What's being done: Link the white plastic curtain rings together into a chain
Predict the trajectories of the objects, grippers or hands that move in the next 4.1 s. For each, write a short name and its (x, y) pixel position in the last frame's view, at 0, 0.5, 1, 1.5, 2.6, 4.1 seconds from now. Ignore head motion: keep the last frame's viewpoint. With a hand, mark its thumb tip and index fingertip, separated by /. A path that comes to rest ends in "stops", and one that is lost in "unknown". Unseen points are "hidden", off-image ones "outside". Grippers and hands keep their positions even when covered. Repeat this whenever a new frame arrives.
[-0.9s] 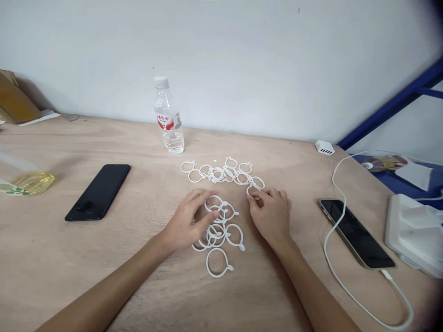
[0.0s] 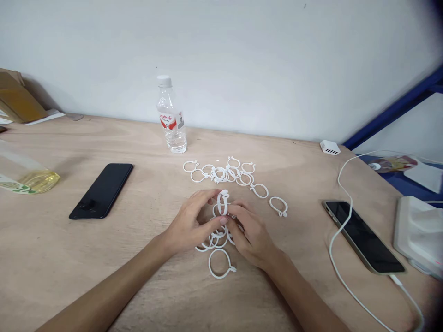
white plastic curtain ring: (260, 191) (260, 191) (260, 191) (260, 191) (227, 199) (217, 209)
left hand: (223, 218)/(223, 192) (221, 217)/(222, 201) (219, 219)/(224, 204) (220, 218)/(224, 203) (224, 218)/(221, 186) (223, 215)/(222, 207)
right hand: (228, 216)/(221, 219) (235, 207)/(227, 197) (234, 207)/(225, 207) (240, 202)/(233, 205) (235, 205)/(226, 210) (233, 203)/(225, 207)

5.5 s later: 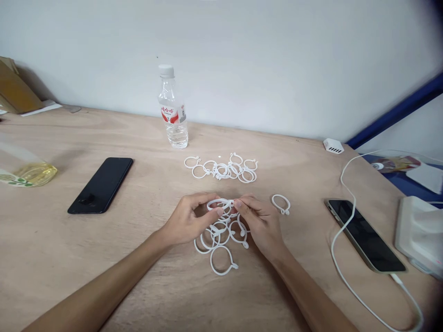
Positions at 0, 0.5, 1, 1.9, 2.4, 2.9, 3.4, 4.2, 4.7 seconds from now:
white plastic curtain ring: (281, 203) (281, 200) (277, 196) (226, 216) (223, 210) (215, 198) stops
left hand: (224, 208)/(228, 211) (224, 210)/(227, 209) (223, 219)/(228, 199) (231, 231)/(230, 204) (225, 221)/(228, 205) (222, 205)/(219, 190) (225, 211)/(222, 197) (226, 211)/(221, 201) (220, 209)/(221, 190)
right hand: (235, 201)/(232, 214) (278, 186)/(272, 184) (271, 195)/(273, 197) (230, 215)/(232, 240) (234, 206)/(223, 203) (238, 202)/(228, 197) (235, 203)/(227, 201) (235, 203)/(230, 208) (253, 190)/(246, 189)

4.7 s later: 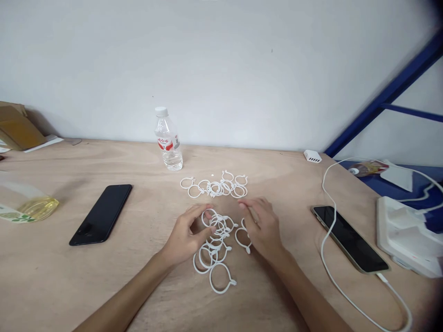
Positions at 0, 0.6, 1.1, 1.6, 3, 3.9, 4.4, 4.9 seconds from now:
white plastic curtain ring: (239, 191) (238, 192) (240, 191) (211, 212) (215, 221) (214, 221) (216, 221) hidden
left hand: (216, 226)/(216, 207) (224, 241)/(225, 218) (219, 230)/(223, 218) (209, 213)/(214, 222) (214, 230)/(219, 227) (220, 230)/(219, 213) (220, 231)/(219, 220) (213, 228)/(216, 209)
right hand: (243, 206)/(237, 204) (242, 196)/(238, 193) (246, 195)/(240, 195) (223, 223)/(216, 223) (220, 224)/(212, 227) (228, 217)/(220, 213) (228, 220)/(220, 221) (246, 202)/(240, 198)

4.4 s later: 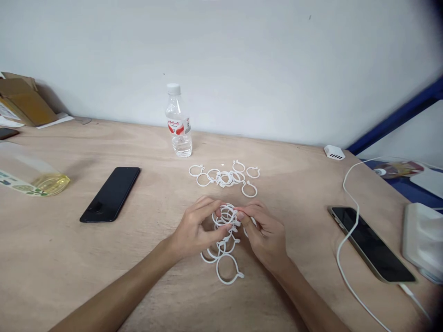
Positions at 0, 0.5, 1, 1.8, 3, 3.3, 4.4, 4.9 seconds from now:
white plastic curtain ring: (249, 190) (249, 190) (257, 194) (257, 188) (227, 211) (227, 212) hidden hidden
left hand: (230, 223)/(230, 212) (222, 219)/(226, 200) (229, 237)/(234, 213) (230, 225)/(234, 211) (222, 223)/(231, 200) (230, 223)/(231, 203) (227, 226)/(232, 206) (232, 226)/(238, 216)
right hand: (240, 213)/(231, 213) (259, 196)/(252, 191) (252, 200)/(251, 198) (259, 193)/(253, 202) (240, 207)/(232, 205) (239, 209)/(232, 209) (263, 192)/(260, 191) (255, 181)/(250, 179)

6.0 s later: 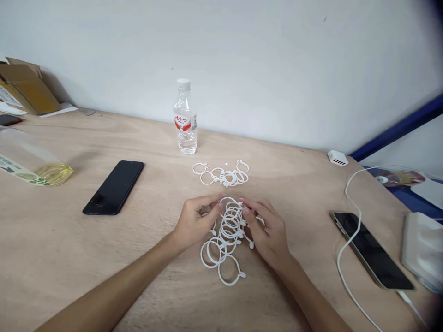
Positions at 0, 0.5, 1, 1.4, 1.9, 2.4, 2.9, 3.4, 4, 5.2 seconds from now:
white plastic curtain ring: hidden (241, 177) (241, 177) (241, 177) (241, 178) (254, 188) (256, 195) (260, 190) (223, 202) hidden
white plastic curtain ring: hidden hidden hidden hidden hidden (243, 182) (245, 192) (242, 194) stops
left hand: (222, 203)/(227, 197) (234, 218)/(230, 200) (234, 217)/(230, 208) (233, 220)/(230, 201) (230, 227)/(236, 206) (231, 219)/(234, 204) (230, 216)/(234, 203) (231, 210)/(235, 197) (230, 211)/(232, 196) (228, 219)/(235, 204)
right hand: (246, 209)/(239, 200) (243, 209)/(236, 209) (242, 209)/(238, 218) (255, 186)/(251, 185) (248, 183)/(246, 183) (260, 184)/(257, 184) (259, 186)/(255, 190) (264, 183)/(257, 187) (230, 201)/(222, 202) (247, 173)/(245, 166)

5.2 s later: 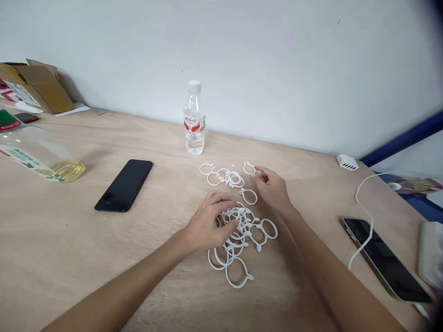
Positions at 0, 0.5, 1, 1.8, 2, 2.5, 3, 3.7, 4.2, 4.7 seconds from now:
white plastic curtain ring: (249, 169) (246, 178) (229, 198) (239, 207) (239, 207) hidden hidden hidden hidden hidden
white plastic curtain ring: hidden hidden hidden (236, 179) (236, 179) (236, 179) (235, 179) (239, 173) (237, 206) (237, 210)
left hand: (236, 221)/(243, 206) (232, 201)/(239, 205) (233, 205)/(233, 192) (238, 215)/(243, 200) (238, 215)/(244, 203) (238, 222)/(245, 205) (244, 224)/(249, 219) (243, 219)/(247, 211) (242, 218)/(237, 192) (243, 218)/(245, 202)
right hand: (255, 175)/(252, 168) (251, 184)/(247, 185) (242, 209)/(234, 208) (246, 201)/(240, 199) (247, 202)/(241, 204) (251, 199)/(246, 203) (231, 179)/(230, 179) (241, 172)/(239, 175) (242, 207)/(236, 214) (246, 208)/(238, 201)

